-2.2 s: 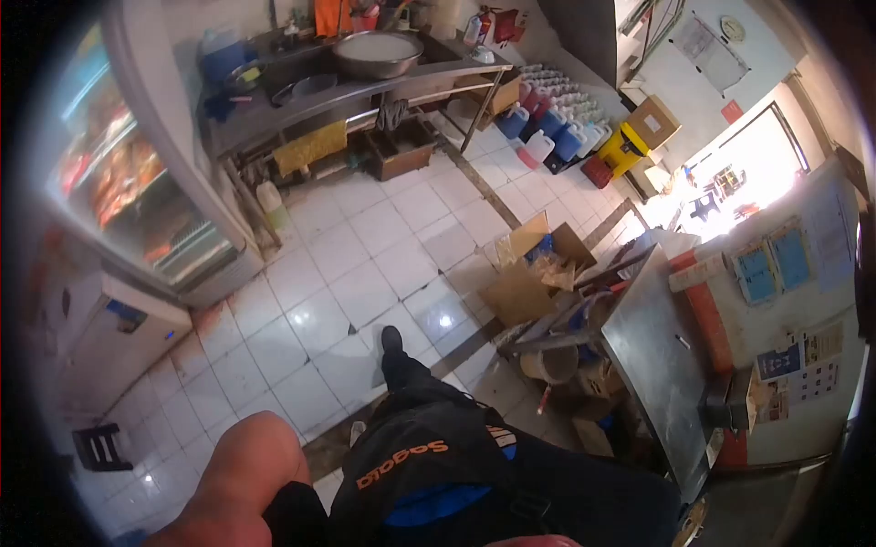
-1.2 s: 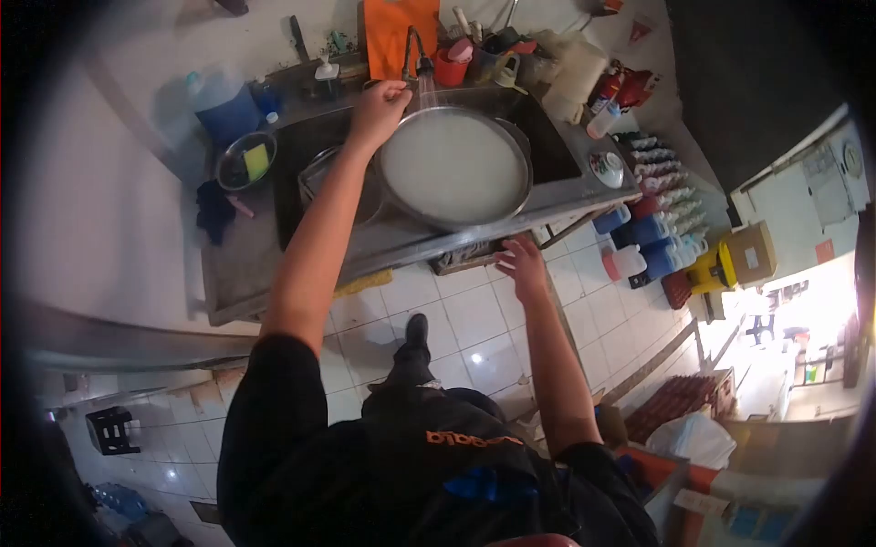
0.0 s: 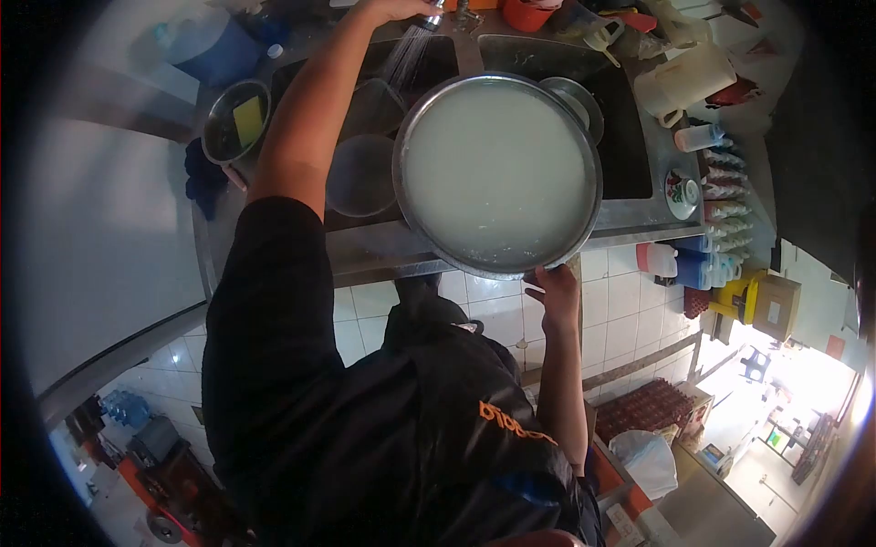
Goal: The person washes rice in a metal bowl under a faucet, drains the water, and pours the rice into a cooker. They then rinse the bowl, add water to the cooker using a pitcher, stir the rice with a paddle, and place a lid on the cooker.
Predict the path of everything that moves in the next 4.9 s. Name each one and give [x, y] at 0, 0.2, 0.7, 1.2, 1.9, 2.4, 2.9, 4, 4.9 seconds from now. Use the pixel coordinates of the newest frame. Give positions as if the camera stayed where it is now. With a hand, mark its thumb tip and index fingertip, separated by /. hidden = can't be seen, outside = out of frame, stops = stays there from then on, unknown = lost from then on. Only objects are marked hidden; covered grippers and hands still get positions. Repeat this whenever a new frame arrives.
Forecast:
chrome swivel faucet spout: [434, 10] [439, 9] outside outside outside outside stops
left hand: [440, 11]/[439, 7] [442, 14]/[440, 0] [360, 135]/[360, 130] [426, 216]/[422, 217] [420, 217]/[414, 219] [417, 35]/[400, 20] [454, 7]/[439, 2] [414, 227]/[415, 230] [428, 225]/[442, 237]
right hand: [539, 265]/[540, 263] [539, 266]/[543, 260] [551, 229]/[571, 207] [523, 159]/[544, 128] [496, 132]/[491, 137] [498, 140]/[514, 125] [507, 141]/[517, 133] [500, 121]/[502, 111] [457, 223]/[457, 185]

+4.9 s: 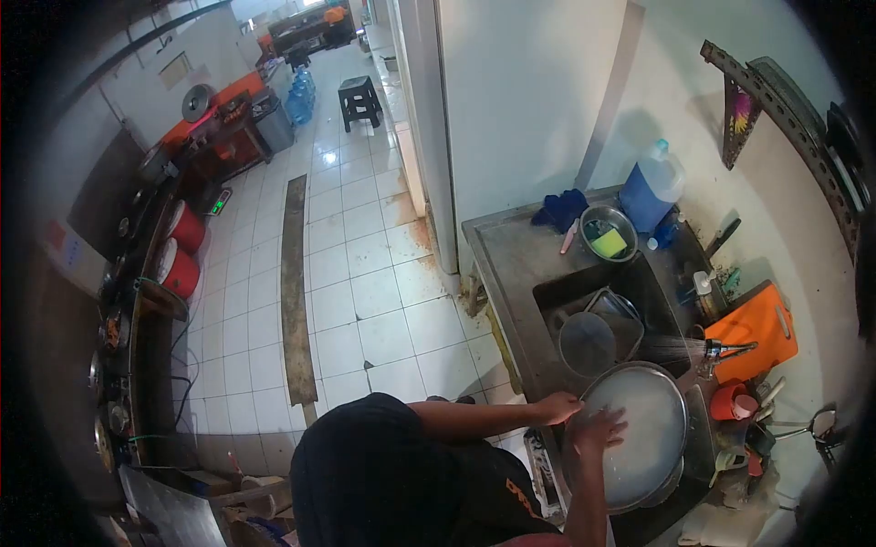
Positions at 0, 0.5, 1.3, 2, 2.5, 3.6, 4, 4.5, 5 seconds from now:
right hand: [578, 423]/[605, 413] [608, 428]/[621, 424] [578, 434]/[615, 421] [619, 444]/[628, 442] [642, 427]/[651, 421] [660, 434]/[650, 423] [657, 442]/[654, 445] [615, 467]/[607, 460] [624, 440]/[617, 426]

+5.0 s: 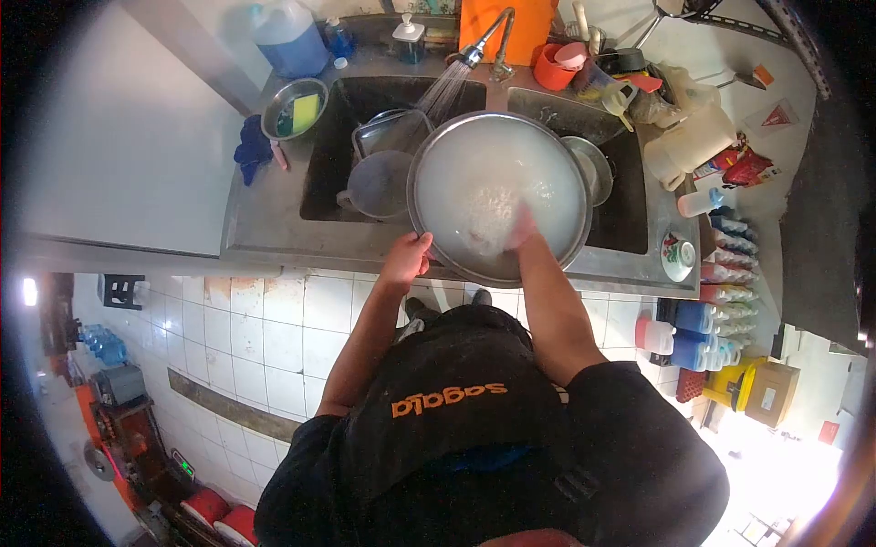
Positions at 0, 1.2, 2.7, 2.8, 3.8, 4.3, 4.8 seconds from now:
left hand: [430, 232]/[431, 244] [430, 232]/[430, 246] [430, 232]/[430, 247] [430, 232]/[429, 248] [430, 233]/[430, 245] [431, 215]/[426, 202] [436, 220]/[429, 206]
right hand: [506, 196]/[486, 195] [471, 189]/[482, 172] [500, 176]/[500, 156] [499, 177]/[503, 159] [575, 110]/[557, 100] [581, 224]/[579, 224] [571, 245]/[573, 238]

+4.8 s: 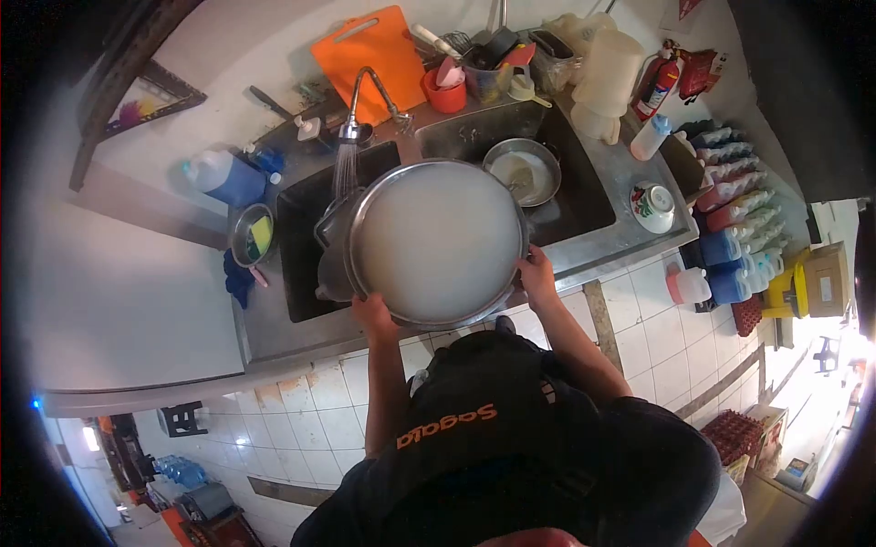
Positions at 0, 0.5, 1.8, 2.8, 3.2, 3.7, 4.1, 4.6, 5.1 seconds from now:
large metal bowl of rice: [437, 245] [442, 241] [448, 236] [448, 234] [452, 233] [455, 232] stops
left hand: [377, 292]/[369, 282] [381, 286]/[374, 275] [393, 280]/[384, 271] [394, 282]/[386, 272] [401, 280]/[390, 270] [406, 275]/[394, 268] [407, 271]/[397, 263] [410, 268]/[400, 259] [412, 266]/[402, 259]
right hand: [515, 257]/[519, 248] [519, 260]/[522, 244] [529, 249]/[528, 238] [529, 247]/[524, 237] stops

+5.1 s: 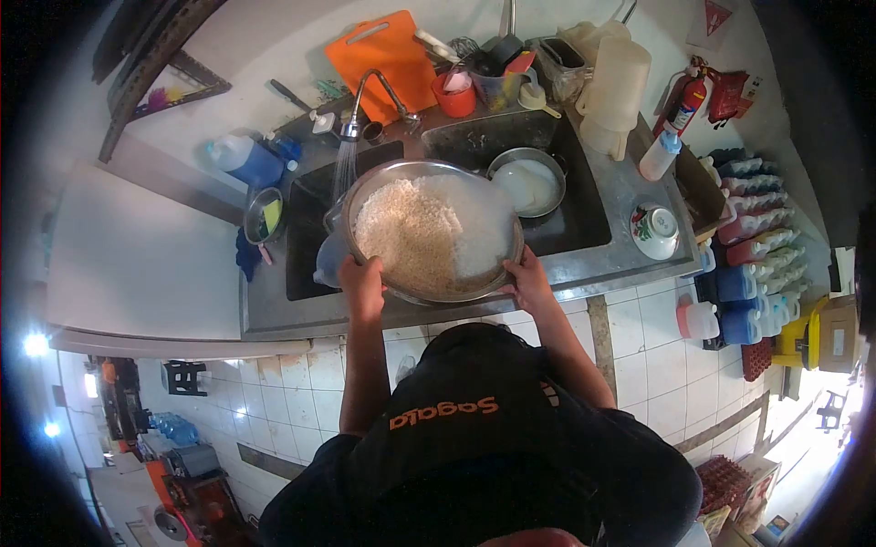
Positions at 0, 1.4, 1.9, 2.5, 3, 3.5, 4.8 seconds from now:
large metal bowl of rice: [434, 231] [432, 232] [432, 232] [430, 235] [427, 242] [424, 243] [417, 245]
left hand: [379, 261]/[374, 254] [377, 263]/[374, 253] [378, 262]/[374, 252] [374, 264]/[370, 257] [371, 270]/[367, 262] [368, 267]/[364, 262] [358, 270]/[355, 264]
right hand: [506, 259]/[507, 241] [504, 261]/[507, 241] [504, 262]/[506, 242] [501, 267]/[506, 246] [501, 272]/[503, 253] [501, 273]/[501, 255] [493, 282]/[495, 260]

